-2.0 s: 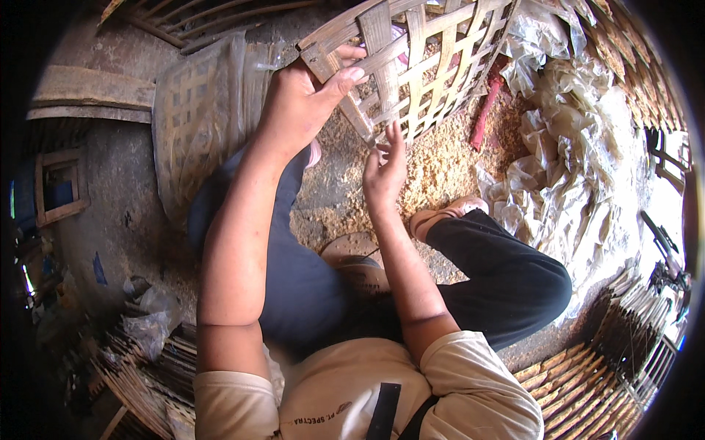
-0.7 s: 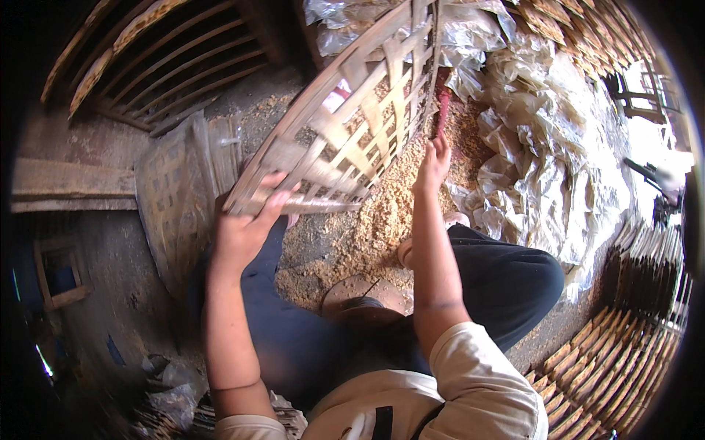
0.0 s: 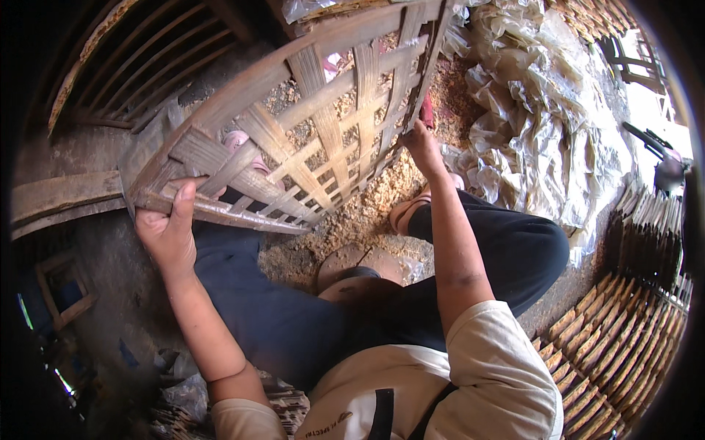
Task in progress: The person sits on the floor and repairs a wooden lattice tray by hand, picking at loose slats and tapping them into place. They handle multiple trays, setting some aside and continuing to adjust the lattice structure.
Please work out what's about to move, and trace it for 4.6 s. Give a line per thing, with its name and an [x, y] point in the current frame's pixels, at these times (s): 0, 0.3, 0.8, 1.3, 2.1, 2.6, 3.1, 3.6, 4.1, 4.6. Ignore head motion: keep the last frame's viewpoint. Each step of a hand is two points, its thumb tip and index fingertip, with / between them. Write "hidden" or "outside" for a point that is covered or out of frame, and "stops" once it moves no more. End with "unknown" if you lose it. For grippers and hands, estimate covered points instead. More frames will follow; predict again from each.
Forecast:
woven bamboo lattice tray: [314, 132] [302, 137] [297, 141] [315, 133] [311, 135] [316, 135] [324, 134] [333, 136] stops
left hand: [181, 187]/[175, 168] [177, 177]/[164, 159] [182, 186]/[172, 170] [190, 190]/[182, 170] [196, 192]/[187, 174] [199, 191]/[190, 170] [208, 188]/[200, 170] [212, 190]/[210, 175] [212, 190]/[208, 175] [213, 189]/[203, 170]
right hand: [401, 140]/[402, 123] [398, 138]/[401, 125] [397, 131]/[403, 121] [421, 120]/[419, 111] [417, 125]/[417, 123] [407, 127]/[414, 121] [404, 136]/[413, 121] [436, 117]/[426, 113] [429, 122]/[425, 112] [416, 126]/[420, 116]

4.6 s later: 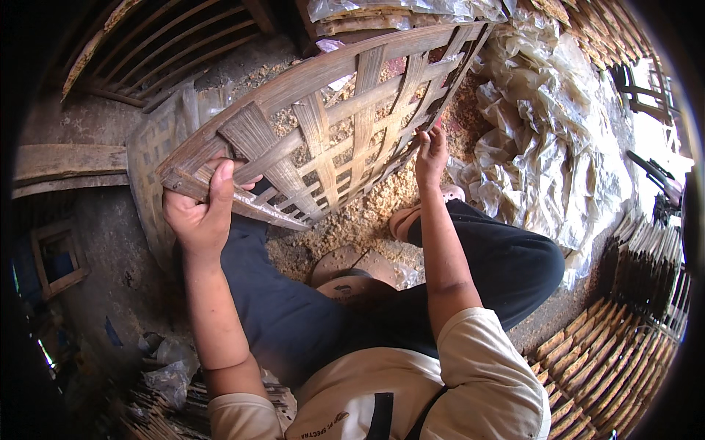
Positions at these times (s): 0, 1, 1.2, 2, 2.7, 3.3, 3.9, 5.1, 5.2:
woven bamboo lattice tray: [342, 132] [351, 135] [353, 143] [354, 136] [361, 145] [366, 146] [358, 136] [338, 131] [330, 125]
left hand: [224, 169]/[216, 148] [236, 190]/[227, 167] [248, 202]/[244, 182] [242, 181]/[238, 159] [262, 195]/[249, 186] [257, 188]/[246, 175] [243, 177]/[235, 159] [225, 156]/[211, 141] [220, 148]/[205, 136]
right hand: [422, 134]/[427, 126] [419, 134]/[425, 133] [421, 134]/[426, 132] [422, 134]/[432, 119] [428, 136]/[437, 126] [471, 126]/[465, 117] [431, 127]/[447, 111] [404, 155]/[418, 143] [390, 177]/[406, 161]

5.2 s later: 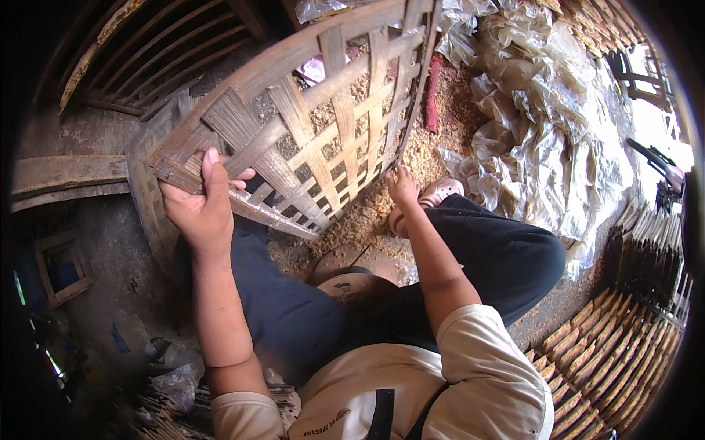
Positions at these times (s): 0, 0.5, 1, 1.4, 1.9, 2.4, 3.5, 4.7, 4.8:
woven bamboo lattice tray: [319, 126] [294, 134] [279, 141] [276, 140] [286, 135] [306, 123] [292, 132] [298, 136] [298, 138]
left hand: [210, 157]/[195, 145] [189, 138]/[174, 132] [179, 125]/[163, 123] [178, 127]/[163, 126] [186, 131]/[174, 134] [190, 133]/[173, 136] [191, 131]/[170, 130] stops
right hand: [385, 175]/[400, 157] [393, 155]/[398, 149] [387, 153]/[391, 148] [388, 150]/[390, 149] [388, 132]/[398, 131] [424, 129]/[417, 127] [379, 125]/[394, 121] [388, 151]/[396, 146] [390, 150]/[395, 144]

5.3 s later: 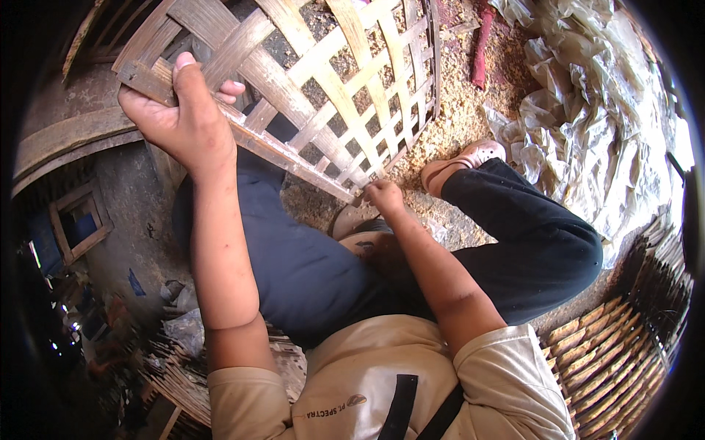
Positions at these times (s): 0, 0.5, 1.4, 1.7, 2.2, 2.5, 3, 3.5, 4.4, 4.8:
woven bamboo lattice tray: [325, 82] [325, 83] [325, 81] [320, 78] [322, 74] [322, 76] [320, 75] [310, 78] [315, 73] [308, 72]
right hand: [369, 181]/[371, 184] [351, 194]/[345, 193] [350, 192]/[346, 191] [327, 197]/[336, 179] [336, 201]/[337, 164] [343, 193]/[355, 154] [339, 195]/[347, 166] [310, 189]/[313, 164] [299, 151]/[306, 149] [297, 151]/[306, 150]

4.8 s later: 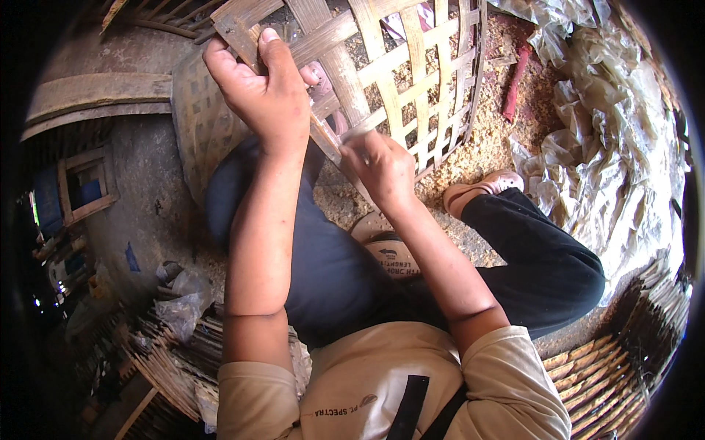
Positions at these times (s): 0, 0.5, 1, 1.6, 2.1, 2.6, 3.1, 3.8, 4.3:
woven bamboo lattice tray: [386, 77] [394, 74] [400, 72] [483, 70] [522, 11] [173, 232] [174, 163] [222, 118] [233, 111]
left hand: [274, 34]/[248, 26] [276, 35]/[249, 27] [286, 27]/[260, 20] [426, 70]/[400, 56] unknown
right hand: [348, 150]/[358, 150] [348, 146]/[355, 143] [349, 139]/[361, 124] [465, 159]/[464, 151] unknown

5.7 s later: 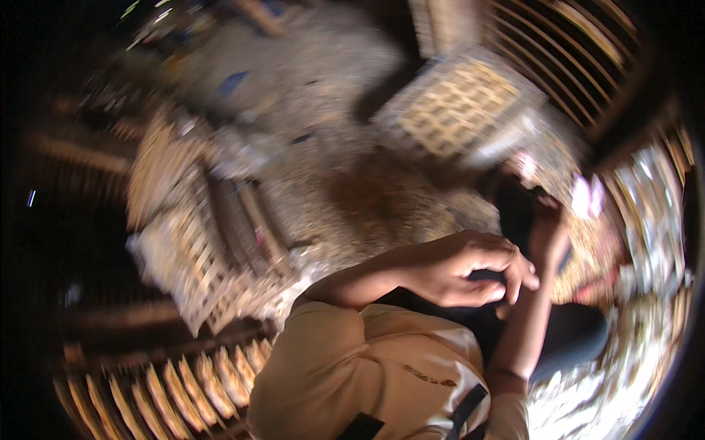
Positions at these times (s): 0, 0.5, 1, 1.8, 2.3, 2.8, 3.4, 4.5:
translucent plastic sheet: [165, 251] [165, 251] [159, 250] [150, 258] [154, 250] [82, 230] [343, 136] [634, 236]
woven bamboo lattice tray: [189, 244] [189, 244] [189, 244] [192, 248] [214, 247] [212, 248] [212, 248] hidden
left hand: [496, 288]/[503, 293] [215, 266]/[193, 263] [186, 267]/[186, 265] [133, 277]/[138, 282] [94, 257]/[95, 253] [28, 237]/[25, 220] [373, 184]/[396, 125] [598, 216]/[615, 192]
right hand: [547, 205]/[540, 195] [559, 182]/[554, 176] [555, 177]/[550, 172] [551, 176]/[544, 171] [541, 173]/[532, 166] [513, 169]/[508, 161] [403, 169]/[402, 100] [643, 246]/[642, 238]

